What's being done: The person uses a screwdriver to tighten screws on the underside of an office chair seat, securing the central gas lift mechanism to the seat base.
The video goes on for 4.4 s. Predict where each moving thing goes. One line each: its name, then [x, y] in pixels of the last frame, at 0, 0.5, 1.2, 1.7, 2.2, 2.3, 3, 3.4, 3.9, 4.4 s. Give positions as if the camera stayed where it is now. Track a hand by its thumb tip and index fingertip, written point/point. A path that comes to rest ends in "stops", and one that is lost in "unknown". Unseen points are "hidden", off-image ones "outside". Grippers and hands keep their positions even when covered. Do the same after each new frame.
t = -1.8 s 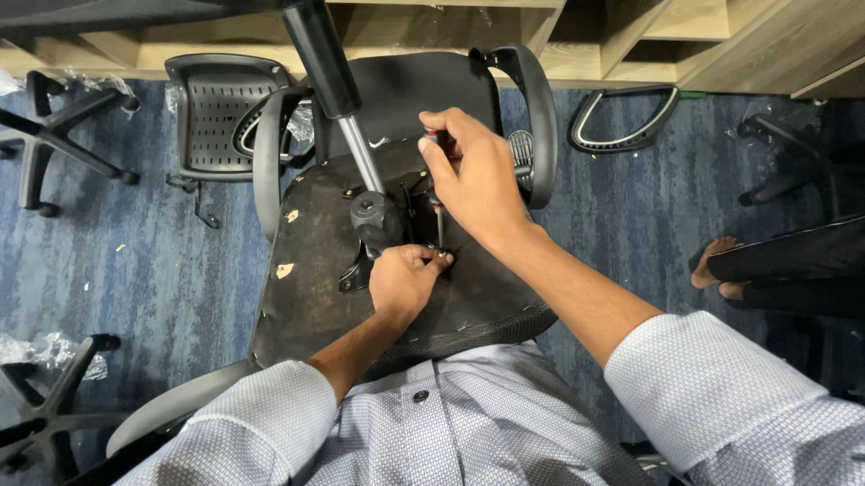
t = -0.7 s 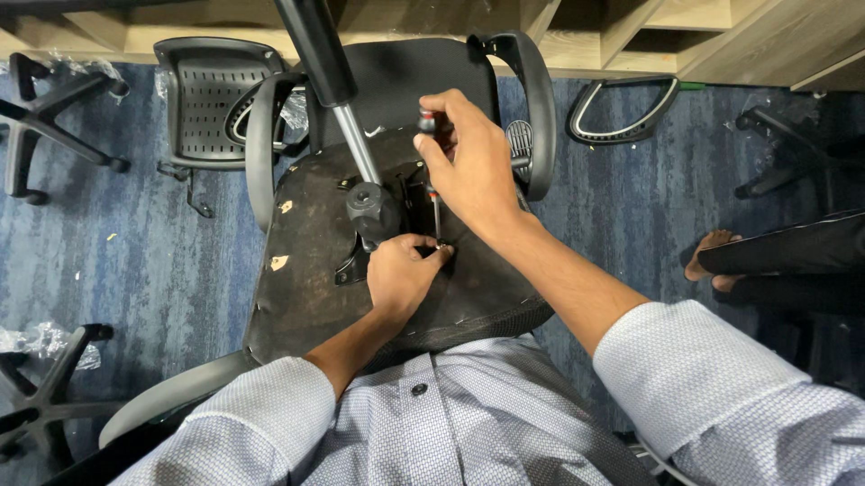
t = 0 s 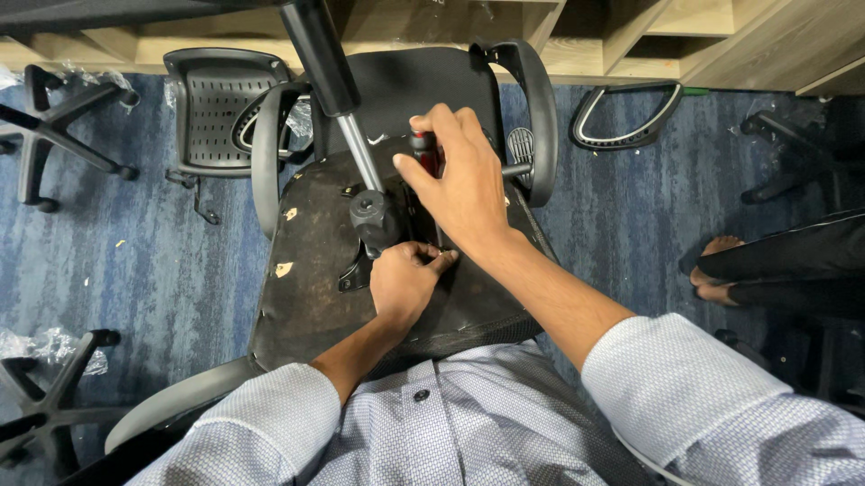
right hand: [404, 158]/[418, 125] [408, 156]/[416, 120] [413, 145]/[422, 115] [405, 149]/[415, 123] [416, 143]/[421, 108] [418, 144]/[424, 110] [410, 145]/[433, 122] [416, 141]/[433, 123] [422, 134]/[435, 119] [423, 139]/[441, 124]

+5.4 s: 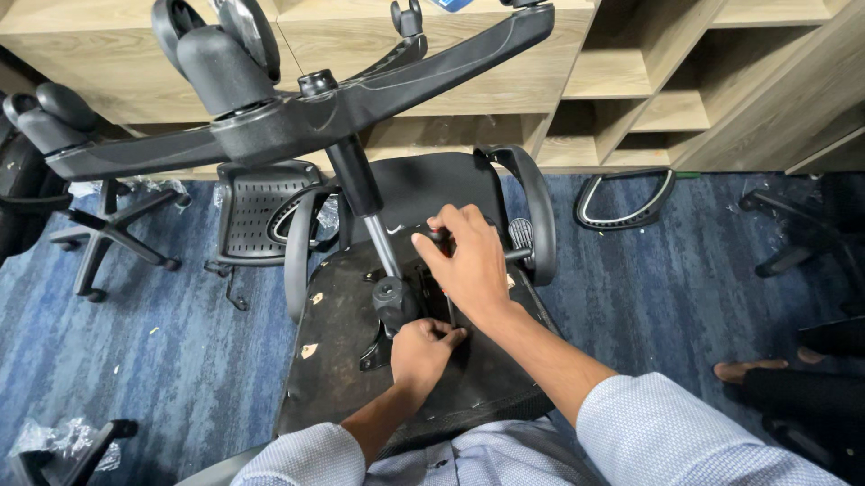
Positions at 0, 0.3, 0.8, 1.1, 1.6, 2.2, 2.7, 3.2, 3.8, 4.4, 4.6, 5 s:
right hand: [423, 242]/[439, 229] [426, 239]/[438, 227] [433, 236]/[447, 225] [431, 231]/[436, 216] [423, 243]/[430, 230] [416, 247]/[430, 234] [422, 242]/[430, 226] [422, 238]/[431, 225] [420, 236]/[428, 224] [409, 250]/[418, 239] [411, 245]/[422, 238] [416, 245]/[428, 234]

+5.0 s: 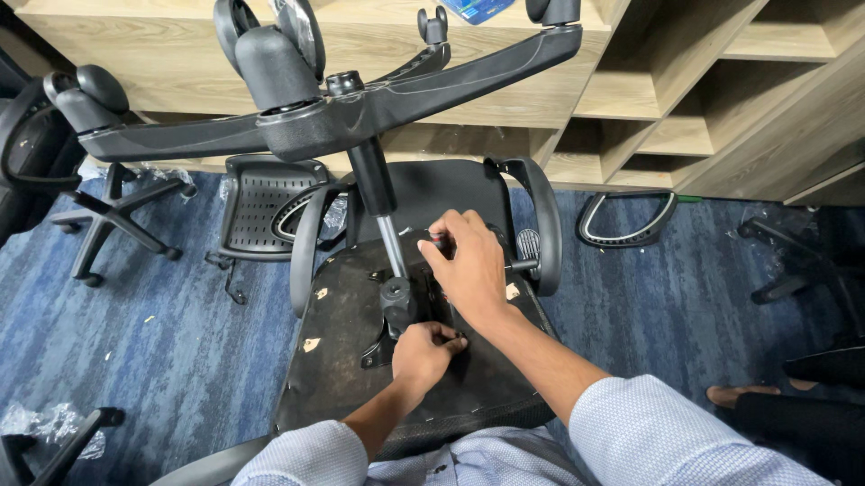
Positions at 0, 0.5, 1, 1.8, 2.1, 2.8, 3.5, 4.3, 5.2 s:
right hand: [425, 246]/[438, 236] [432, 242]/[448, 233] [422, 247]/[437, 237] [427, 246]/[436, 232] [422, 234]/[427, 225] [422, 240]/[437, 232] [429, 235]/[441, 228] [425, 227]/[428, 222] [437, 231]/[445, 223]

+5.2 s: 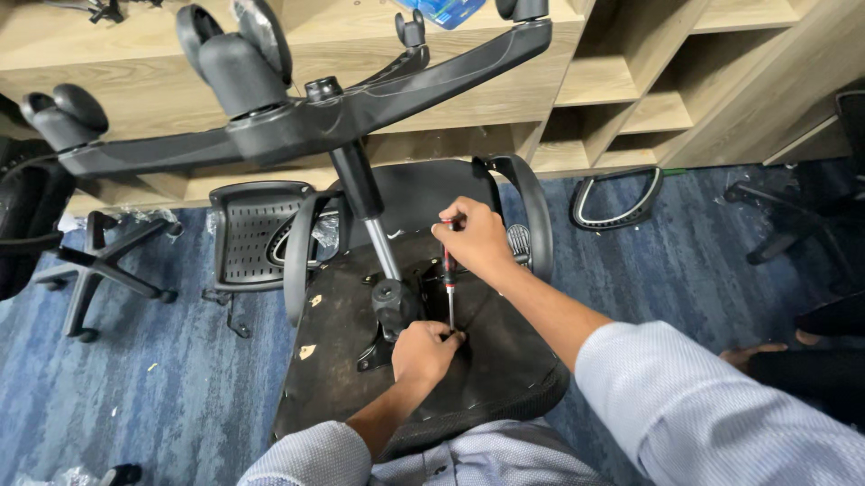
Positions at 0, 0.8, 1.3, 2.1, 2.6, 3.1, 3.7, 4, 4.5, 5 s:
right hand: [439, 229]/[446, 221] [430, 229]/[435, 218] [424, 226]/[438, 215] [417, 226]/[422, 219] [415, 227]/[422, 219] [420, 235]/[431, 221] [430, 232]/[443, 221] [436, 231]/[447, 218] [424, 237]/[434, 223] [416, 235]/[423, 224]

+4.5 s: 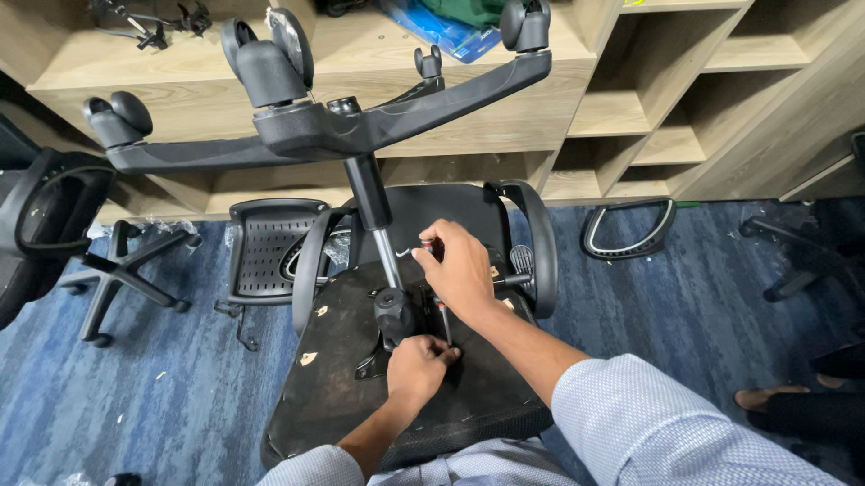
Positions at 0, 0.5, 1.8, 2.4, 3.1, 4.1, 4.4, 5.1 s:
right hand: [418, 253]/[428, 240] [411, 251]/[418, 241] [421, 247]/[428, 237] [415, 244]/[418, 238] [404, 258]/[409, 245] [424, 248]/[428, 239] stops

